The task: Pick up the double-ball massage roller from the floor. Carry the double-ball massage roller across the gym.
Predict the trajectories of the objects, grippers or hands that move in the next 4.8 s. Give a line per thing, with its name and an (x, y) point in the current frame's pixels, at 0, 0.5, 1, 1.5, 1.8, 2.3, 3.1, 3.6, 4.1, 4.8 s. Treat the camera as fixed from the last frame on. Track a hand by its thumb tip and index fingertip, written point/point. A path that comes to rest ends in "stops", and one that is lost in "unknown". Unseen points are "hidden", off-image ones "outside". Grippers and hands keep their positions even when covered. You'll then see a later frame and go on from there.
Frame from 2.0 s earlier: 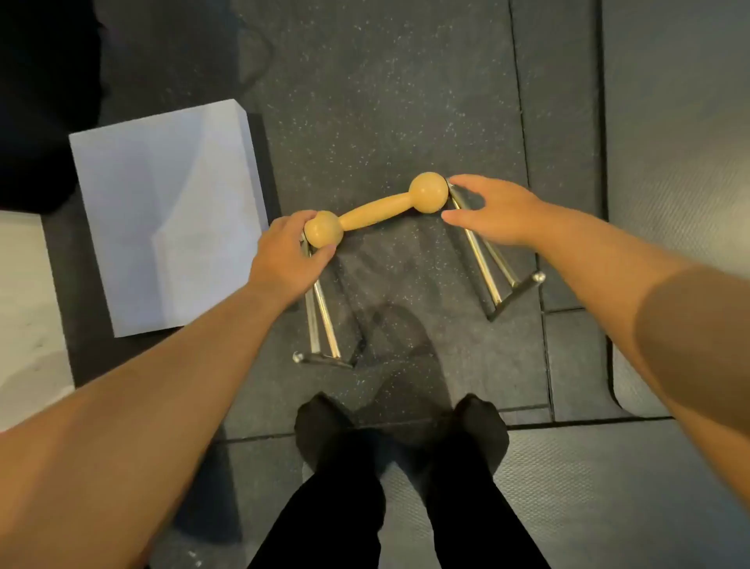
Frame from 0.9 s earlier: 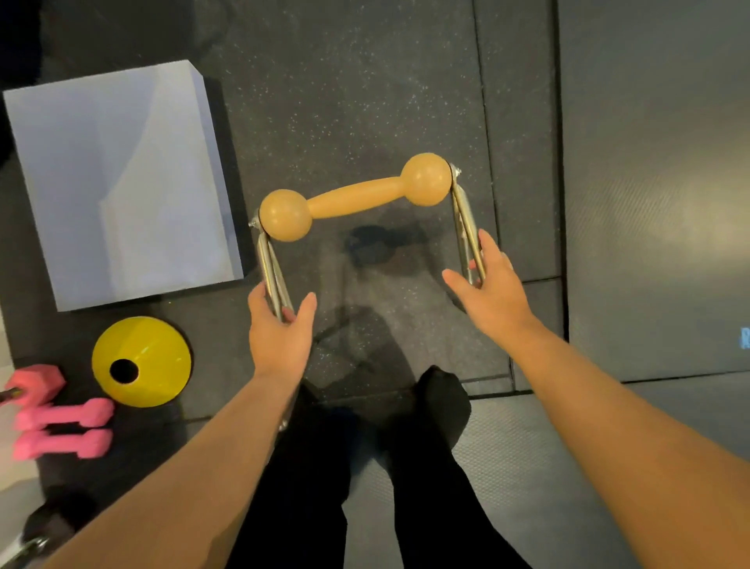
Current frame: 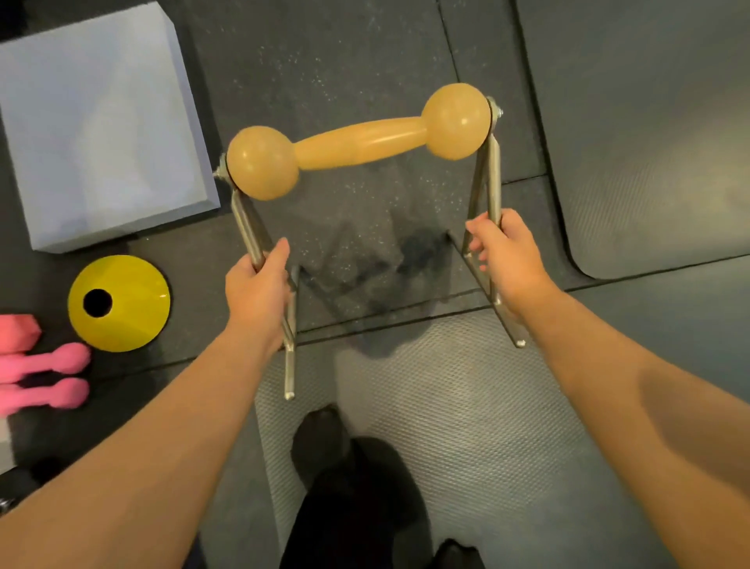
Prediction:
wooden double-ball massage roller on metal legs: (360, 143) (431, 176) hidden hidden hidden hidden hidden hidden hidden hidden
left hand: (284, 241)/(274, 266) (258, 252)/(233, 277) unknown
right hand: (469, 221)/(473, 229) outside/(648, 251) unknown

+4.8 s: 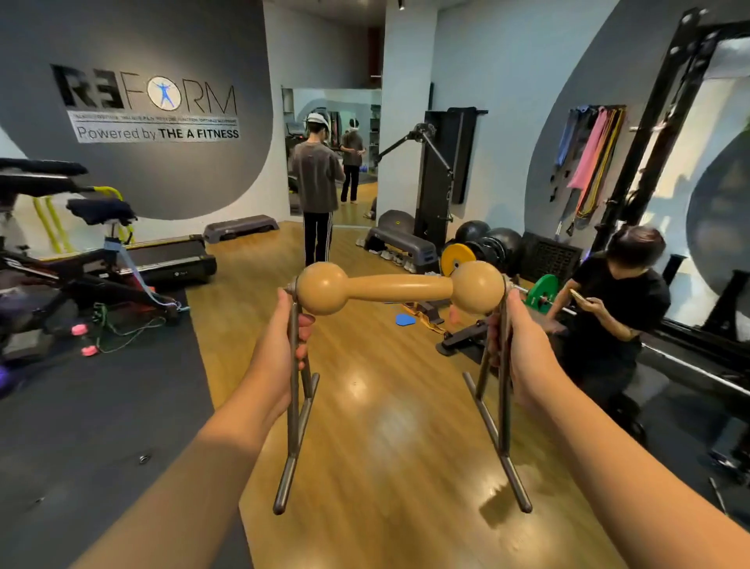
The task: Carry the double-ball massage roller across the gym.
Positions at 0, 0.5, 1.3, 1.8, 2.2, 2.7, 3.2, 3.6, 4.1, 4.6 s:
wooden double-ball massage roller on metal legs: (400, 287) (368, 207) (290, 183) (263, 173) (246, 165) (236, 159) (228, 148) (218, 149) (211, 147) (205, 144)
left hand: (283, 287)/(313, 323) (301, 209)/(320, 227) (248, 188)/(258, 199) (232, 183)/(241, 190) (218, 172)/(225, 178) (211, 163)/(217, 168) (207, 154)/(212, 158) (199, 155)/(203, 157) (194, 151)/(199, 154) (190, 147)/(194, 150)
right hand: (512, 282)/(478, 322) (430, 206)/(418, 230) (327, 197)/(325, 198) (293, 180)/(293, 182) (271, 170)/(272, 174) (258, 163)/(258, 166) (247, 152)/(247, 154) (236, 153)/(235, 154) (228, 151)/(228, 152) (220, 147)/(221, 148)

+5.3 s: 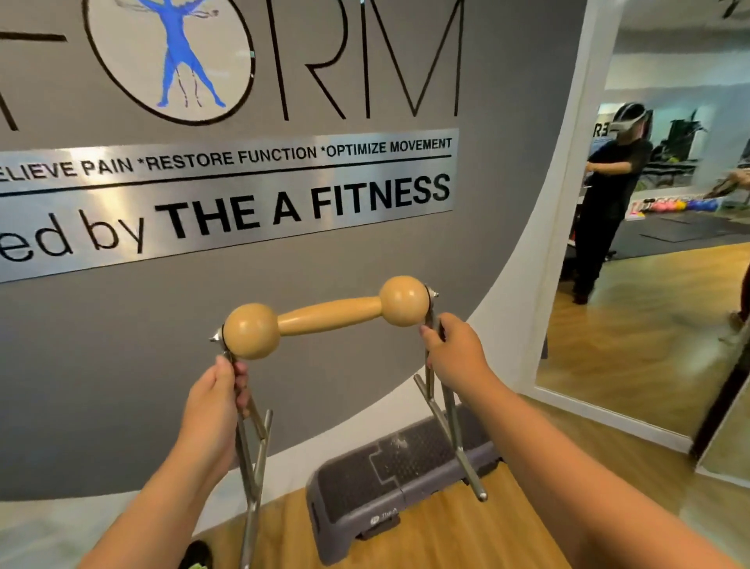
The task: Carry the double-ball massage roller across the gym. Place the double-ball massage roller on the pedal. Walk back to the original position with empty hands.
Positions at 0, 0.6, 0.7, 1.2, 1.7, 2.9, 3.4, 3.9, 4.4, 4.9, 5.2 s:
wooden double-ball massage roller on metal legs: (329, 316) (355, 296) (353, 303) (366, 351) (373, 399) (371, 432) (372, 431) (372, 431) (369, 396) (369, 396) hidden
left hand: (222, 356)/(249, 373) (297, 327)/(310, 339) (299, 332)/(311, 343) (319, 363)/(328, 381) (328, 416)/(336, 423) (329, 454)/(338, 451) (333, 447)/(342, 445) (334, 441)/(340, 451) (326, 396)/(330, 399) (313, 304)/(316, 306) (271, 249)/(267, 253)
right hand: (425, 326)/(429, 341) (404, 304)/(408, 312) (400, 310)/(404, 319) (402, 355)/(405, 358) (404, 401)/(408, 398) (404, 432)/(406, 433) (404, 433)/(406, 433) (404, 436)/(406, 434) (379, 389)/(378, 385) (343, 291)/(338, 282) (307, 238)/(293, 228)

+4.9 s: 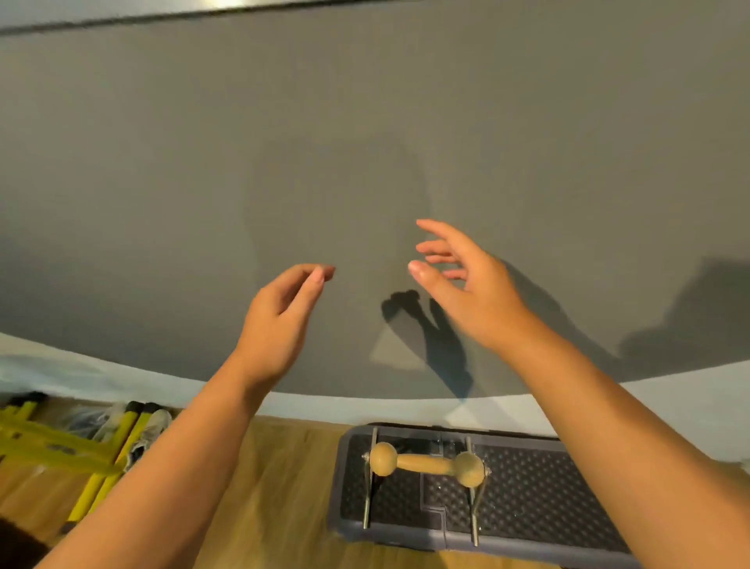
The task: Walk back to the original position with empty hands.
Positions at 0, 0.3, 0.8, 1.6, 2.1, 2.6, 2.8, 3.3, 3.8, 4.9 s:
left hand: (320, 275)/(336, 274) outside unknown
right hand: (414, 264)/(416, 224) outside unknown

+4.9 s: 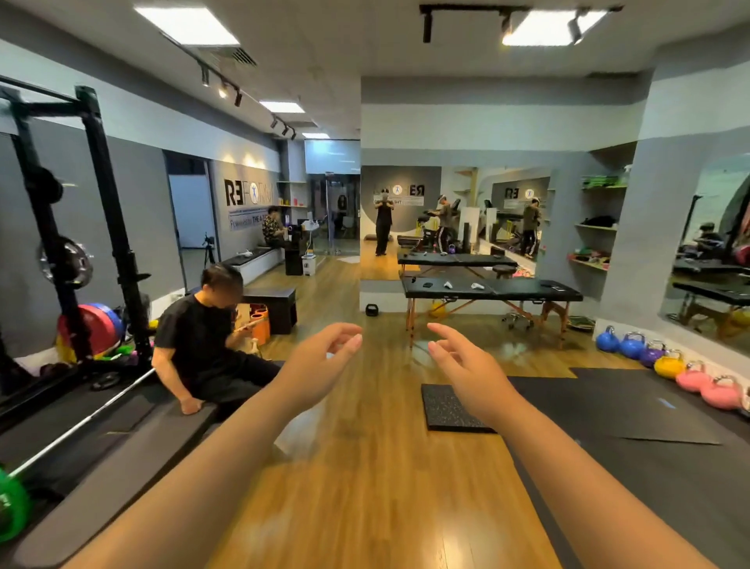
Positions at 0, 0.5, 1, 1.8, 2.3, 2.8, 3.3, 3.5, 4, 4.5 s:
left hand: (359, 338)/(362, 330) (399, 275)/(401, 274) (422, 253)/(422, 251) (408, 241)/(408, 241) (392, 237)/(391, 237) (357, 240)/(355, 241) (334, 236)/(331, 236) (326, 235)/(323, 236) (309, 247)/(302, 244) (281, 252)/(272, 249)
right hand: (432, 340)/(427, 321) (434, 276)/(435, 267) (447, 256)/(446, 251) (425, 241)/(424, 239) (405, 238)/(402, 236) (366, 241)/(362, 239) (342, 235)/(338, 233) (335, 233)/(331, 231) (315, 240)/(309, 235) (289, 245)/(283, 237)

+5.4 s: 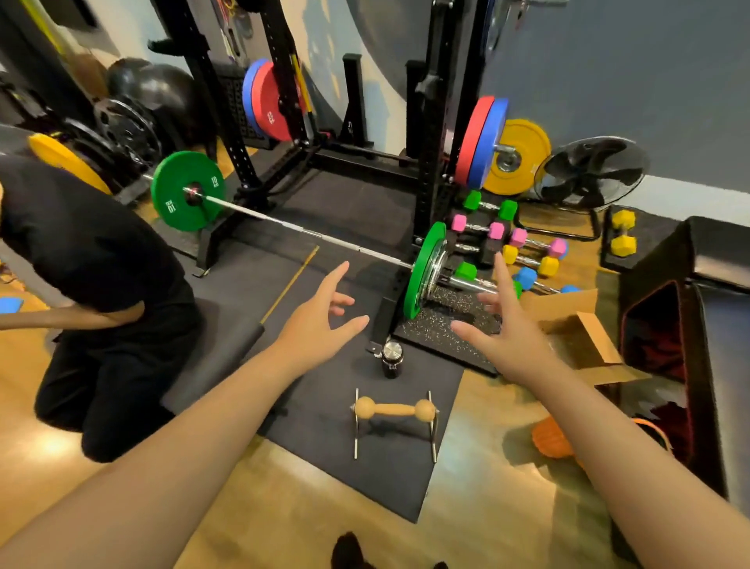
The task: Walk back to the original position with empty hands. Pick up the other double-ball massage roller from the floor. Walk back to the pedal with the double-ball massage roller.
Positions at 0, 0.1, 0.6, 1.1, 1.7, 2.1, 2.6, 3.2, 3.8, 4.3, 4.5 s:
wooden double-ball massage roller on metal legs: (395, 409) (395, 409) (395, 409) (395, 409) (397, 406) (398, 404) (389, 393) (395, 282) hidden hidden hidden
left hand: (366, 316)/(346, 261) (372, 318)/(355, 270) (380, 385)/(359, 355) (365, 432)/(344, 411) (362, 418)/(357, 411) (357, 418)/(361, 420) (340, 413)/(345, 415) (300, 319)/(306, 340) unknown
right hand: (450, 321)/(503, 250) (444, 322)/(497, 263) (437, 412)/(467, 370) (425, 441)/(446, 411) (426, 427)/(428, 423) (431, 421)/(426, 421) (431, 419)/(425, 422) (493, 347)/(480, 353) unknown

